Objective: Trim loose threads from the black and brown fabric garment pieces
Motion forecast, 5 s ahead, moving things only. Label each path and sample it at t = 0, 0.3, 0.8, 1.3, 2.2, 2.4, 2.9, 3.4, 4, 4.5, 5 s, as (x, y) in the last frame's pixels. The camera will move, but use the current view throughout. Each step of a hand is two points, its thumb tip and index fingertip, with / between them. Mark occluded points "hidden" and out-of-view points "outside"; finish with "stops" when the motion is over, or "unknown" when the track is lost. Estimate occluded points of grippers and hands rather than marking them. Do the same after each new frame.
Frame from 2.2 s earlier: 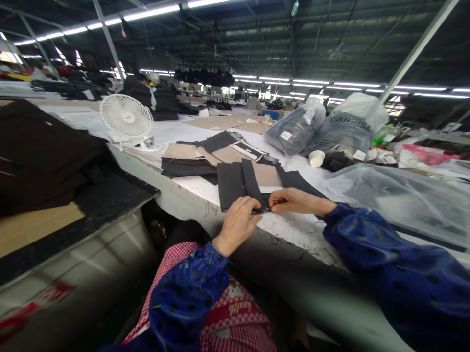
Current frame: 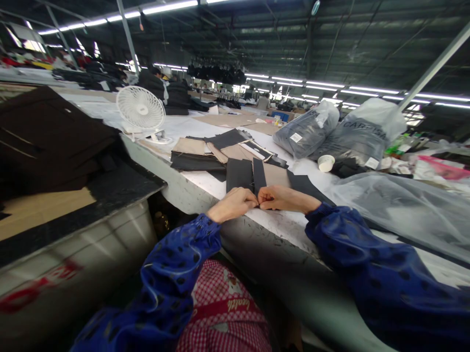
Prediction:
brown and black fabric panel with beige pocket and strips: (266, 180) (265, 180) (263, 179) (262, 180) (260, 180) (261, 179) (258, 181) (259, 181) (251, 172) (280, 160) (241, 198)
left hand: (254, 204)/(261, 209) (250, 205)/(249, 201) (244, 200)/(245, 205) (237, 202)/(235, 205) (231, 200)/(229, 204) (229, 199)/(228, 202) (223, 207)/(227, 201) (235, 214)/(237, 212) (226, 150)/(229, 160) (206, 180)/(191, 167) (203, 220)/(201, 196)
right hand: (263, 207)/(263, 205) (261, 208)/(262, 206) (250, 206)/(261, 205) (248, 206)/(254, 205) (240, 206)/(251, 205) (235, 203)/(252, 204) (237, 211)/(256, 208) (235, 212)/(254, 211) (258, 179)/(261, 176) (299, 126)/(289, 143) (259, 150)/(253, 159)

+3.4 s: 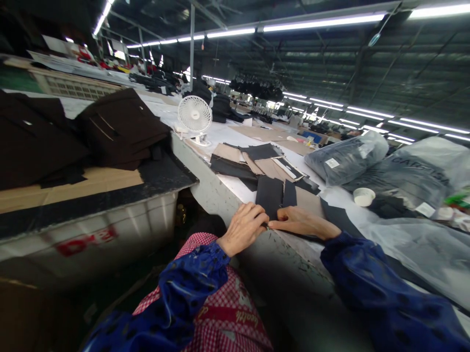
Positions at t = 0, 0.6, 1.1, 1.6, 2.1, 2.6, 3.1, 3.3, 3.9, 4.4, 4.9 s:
brown and black fabric panel with beige pocket and strips: (297, 199) (298, 190) (337, 188) (289, 213) (272, 235) (276, 287) (275, 291) (274, 294) (369, 251) (302, 211) (303, 209)
left hand: (267, 226)/(268, 224) (281, 167)/(280, 176) (252, 188)/(235, 173) (249, 223)/(244, 201) (214, 233)/(222, 215) (240, 248)/(238, 207) (236, 238)/(229, 212) (233, 237)/(224, 224) (267, 190)/(290, 203) (256, 223)/(262, 232) (272, 230)/(285, 237)
right hand: (267, 224)/(284, 227) (302, 198)/(302, 196) (369, 162)/(347, 173) (321, 175)/(307, 180) (312, 189)/(305, 201) (277, 236)/(265, 236) (258, 252)/(255, 221) (249, 243)/(244, 223) (339, 152)/(311, 177) (302, 240)/(296, 228) (332, 232)/(321, 219)

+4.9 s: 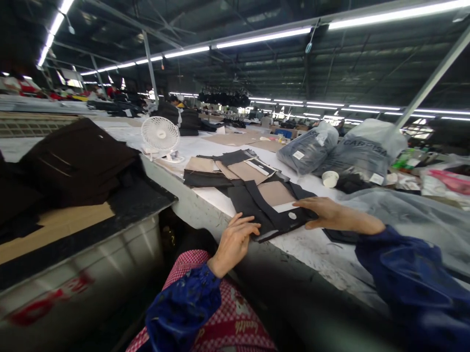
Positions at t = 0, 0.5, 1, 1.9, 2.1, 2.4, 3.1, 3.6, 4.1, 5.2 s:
brown and black fabric panel with beige pocket and strips: (272, 203) (270, 203) (269, 202) (276, 218) (277, 219) (279, 222) (281, 223) (281, 223) (281, 223) (277, 220)
left hand: (247, 231)/(259, 234) (253, 242)/(265, 234) (256, 241)/(264, 232) (294, 264)/(294, 279) (297, 266)/(296, 281) (301, 271)/(298, 290) (306, 269)/(306, 289) (304, 274)/(301, 293) (304, 275)/(304, 286) (266, 242)/(270, 250)
right hand: (300, 218)/(290, 209) (273, 239)/(268, 240) (270, 238)/(269, 237) (302, 274)/(299, 279) (303, 274)/(301, 280) (306, 278)/(305, 288) (307, 275)/(308, 291) (310, 278)/(305, 289) (306, 279)/(306, 289) (297, 260)/(296, 257)

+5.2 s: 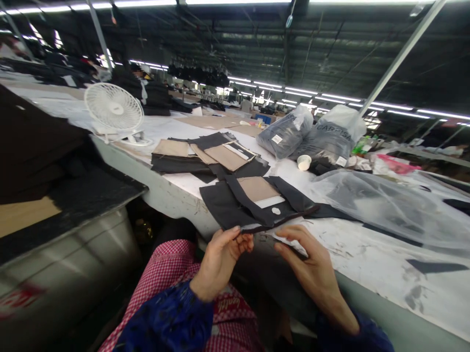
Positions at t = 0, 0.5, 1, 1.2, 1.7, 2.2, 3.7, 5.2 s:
brown and black fabric panel with beige pocket and strips: (256, 202) (238, 180) (216, 227) (196, 235) (138, 278) hidden (113, 301) (95, 336)
left hand: (244, 226)/(249, 233) (170, 191)/(164, 184) (92, 176)/(105, 168) (49, 190)/(67, 180) unknown
right hand: (276, 240)/(274, 237) (248, 179)/(242, 178) (178, 168)/(173, 163) (145, 178)/(129, 151) unknown

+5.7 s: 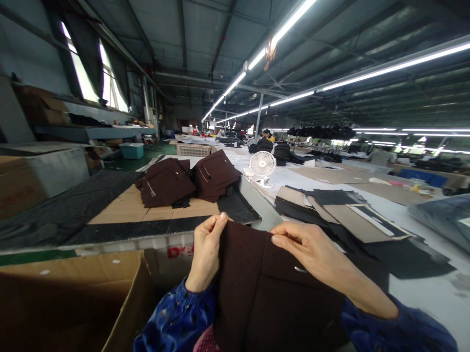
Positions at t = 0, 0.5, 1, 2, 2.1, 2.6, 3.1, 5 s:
brown and black fabric panel with beige pocket and strips: (286, 298) (280, 292) (282, 301) (254, 311) (245, 308) (257, 298) (259, 303) (198, 208)
left hand: (226, 214)/(232, 227) (230, 228)/(237, 216) (249, 238)/(251, 242) (265, 267)/(257, 273) (259, 257)/(255, 260) (234, 233)/(238, 227) (238, 249)/(242, 234) (191, 190)/(180, 174)
right hand: (272, 235)/(272, 247) (270, 239)/(268, 248) (272, 238)/(271, 249) (266, 243)/(266, 254) (263, 255)/(270, 266) (270, 245)/(267, 248) (258, 258)/(254, 256) (328, 204)/(322, 203)

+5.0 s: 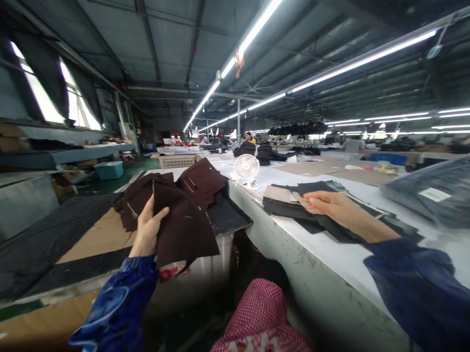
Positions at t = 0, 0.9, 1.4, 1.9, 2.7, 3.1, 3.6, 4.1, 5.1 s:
brown and black fabric panel with beige pocket and strips: (180, 225) (221, 229) stops
brown and black fabric panel with beige pocket: (330, 203) (340, 203) (415, 178) outside (388, 330) (363, 319) (422, 348) outside outside
left hand: (169, 207)/(155, 191) (283, 222)/(284, 210) (330, 223)/(328, 216) (316, 200)/(325, 211) (301, 263)/(293, 250) (279, 255)/(278, 240) (373, 263)/(364, 263) (424, 302)/(405, 299) (419, 297)/(407, 304)
right hand: (305, 199)/(300, 198) (328, 207)/(344, 218) outside/(451, 176) outside (416, 267)/(390, 241) (400, 260)/(390, 251) (441, 267)/(432, 257) (414, 302)/(383, 262) (436, 318)/(427, 302)

